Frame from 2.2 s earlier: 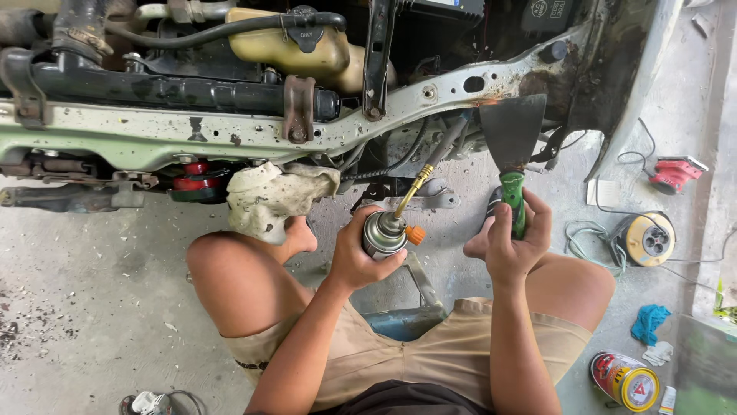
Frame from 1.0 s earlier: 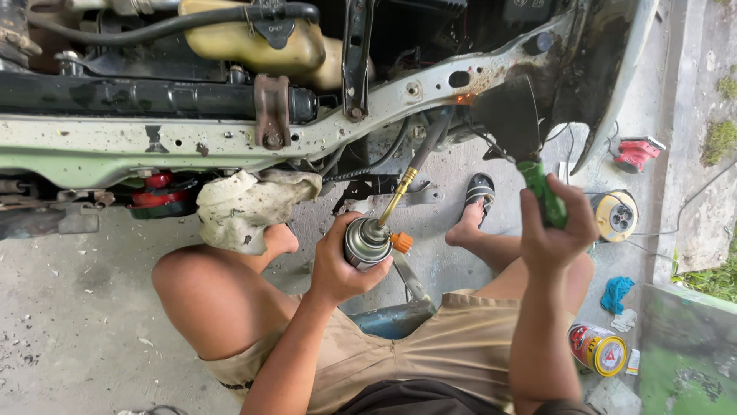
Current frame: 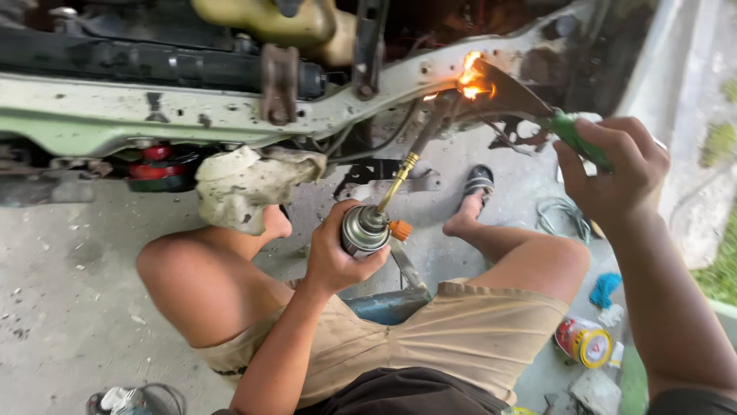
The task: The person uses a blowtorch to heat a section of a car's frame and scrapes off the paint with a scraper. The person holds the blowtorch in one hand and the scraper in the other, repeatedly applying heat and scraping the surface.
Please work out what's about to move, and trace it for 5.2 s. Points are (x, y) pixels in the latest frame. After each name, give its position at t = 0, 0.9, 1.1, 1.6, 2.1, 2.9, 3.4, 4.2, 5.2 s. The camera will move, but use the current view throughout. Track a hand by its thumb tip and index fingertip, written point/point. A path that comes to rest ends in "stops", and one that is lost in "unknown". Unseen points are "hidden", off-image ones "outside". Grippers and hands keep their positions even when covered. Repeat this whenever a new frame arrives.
scraper with green handle: (544, 113) (541, 117) (543, 119) (537, 117) (538, 119) (537, 125) (546, 123) (570, 156) (564, 131)
right hand: (562, 141)/(580, 131) (557, 143)/(580, 132) (555, 145)/(577, 138) (552, 142)/(575, 135) (545, 144)/(569, 134) (548, 143)/(566, 146) (558, 148)/(577, 145) (567, 197)/(590, 183) (604, 145)/(619, 128)

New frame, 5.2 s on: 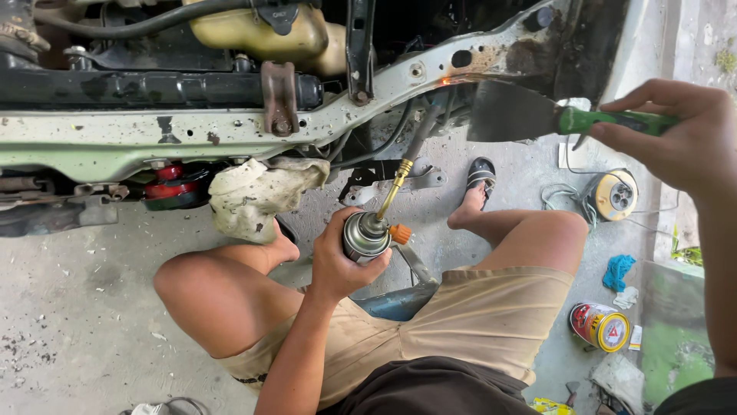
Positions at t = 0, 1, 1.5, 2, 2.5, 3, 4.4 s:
scraper with green handle: (555, 119) (533, 111) (520, 114) (517, 122) (539, 105) (527, 91) (522, 105)
right hand: (595, 129)/(609, 111) (564, 111)/(579, 105) (549, 115)/(563, 109) (544, 128)/(561, 126) (557, 131)/(582, 114) (543, 111)/(571, 91) (540, 125)/(565, 119)

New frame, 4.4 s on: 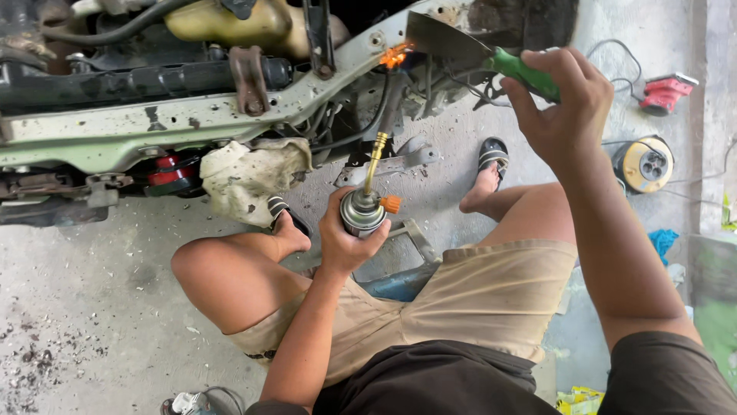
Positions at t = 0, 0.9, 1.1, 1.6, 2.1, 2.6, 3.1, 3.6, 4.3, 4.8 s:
scraper with green handle: (485, 56) (496, 50) (498, 46) (482, 47) (494, 45) (502, 48) (505, 45) (506, 40) (458, 106) (452, 104)
right hand: (507, 75)/(528, 64) (517, 65)/(531, 49) (519, 58)/(524, 51) (504, 58)/(513, 50) (515, 59)/(527, 51) (525, 63)/(539, 53) (525, 62)/(541, 52) (525, 63)/(542, 50) (466, 143)/(477, 122) (454, 146)/(468, 125)

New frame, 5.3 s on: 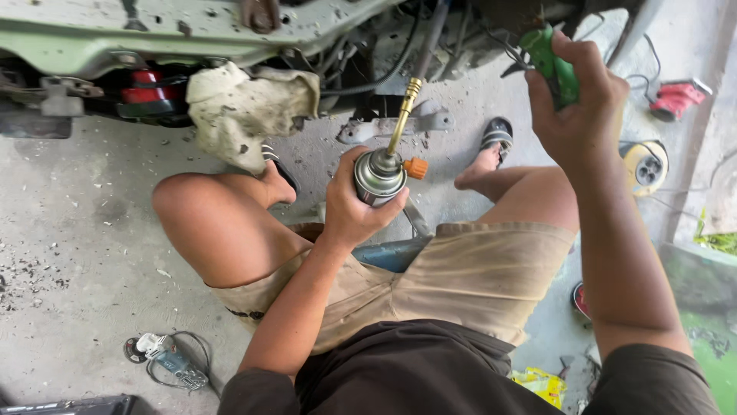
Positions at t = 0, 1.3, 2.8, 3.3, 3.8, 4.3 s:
butane blowtorch with brass nozzle: (385, 166) (383, 159) (374, 165) (373, 161) stops
scraper with green handle: (538, 37) (563, 0) (512, 92) (556, 51) (561, 15) (542, 27)
left hand: (403, 192)/(371, 155) (400, 185)/(369, 148) (392, 190)/(367, 149) (388, 188)/(361, 145) stops
right hand: (534, 71)/(555, 52) (556, 20)/outside (529, 129)/(537, 102) (600, 58)/(605, 41) (604, 7)/outside (586, 21)/(591, 15)

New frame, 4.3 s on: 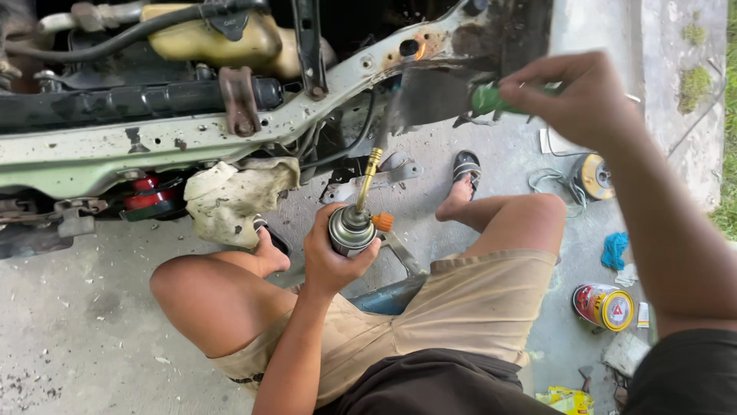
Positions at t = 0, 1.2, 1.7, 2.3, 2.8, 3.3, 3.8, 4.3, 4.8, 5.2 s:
butane blowtorch with brass nozzle: (355, 220) (382, 219) (387, 221) (406, 215) (402, 218) (349, 257) (346, 257) (334, 266) (344, 255) (363, 237)
scraper with green handle: (471, 98) (435, 210) (442, 212) (443, 209) (450, 212) (512, 109) (483, 86) (491, 82) (504, 62) (519, 21)
left hand: (375, 241)/(346, 210) (416, 234)/(365, 211) (421, 237)/(372, 213) (437, 237)/(392, 207) (436, 238)/(392, 207) (377, 281)/(346, 246) (371, 284)/(340, 248) (360, 290)/(329, 256) (371, 280)/(337, 243) (389, 262)/(355, 226)
right hand: (503, 91)/(506, 85) (449, 224)/(438, 220) (457, 226)/(446, 220) (457, 223)/(444, 217) (461, 226)/(452, 216) (530, 139)/(530, 116) (505, 107)/(500, 90) (521, 108)/(512, 93) (533, 62)/(549, 56) (550, 17)/(564, 2)

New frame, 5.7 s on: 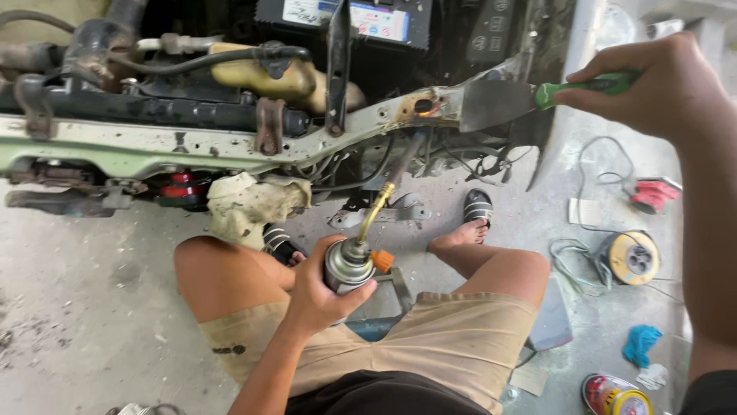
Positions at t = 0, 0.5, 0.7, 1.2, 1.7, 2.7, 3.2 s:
butane blowtorch with brass nozzle: (351, 256) (351, 255) (346, 257) (349, 263) (326, 276) (331, 276) (331, 260)
scraper with green handle: (534, 97) (522, 98) (525, 98) (514, 106) (506, 108) (548, 17) (623, 21)
left hand: (370, 283)/(349, 245) (370, 282)/(348, 246) (366, 285)/(343, 249) (367, 288)/(347, 254) (346, 304)/(325, 266) (349, 302)/(329, 269) (349, 281)/(330, 247)
right hand: (562, 96)/(577, 86) (551, 103)/(563, 82) (553, 98)/(567, 82) (542, 112)/(555, 90) (534, 119)/(545, 97) (582, 20)/outside (661, 35)/(684, 18)

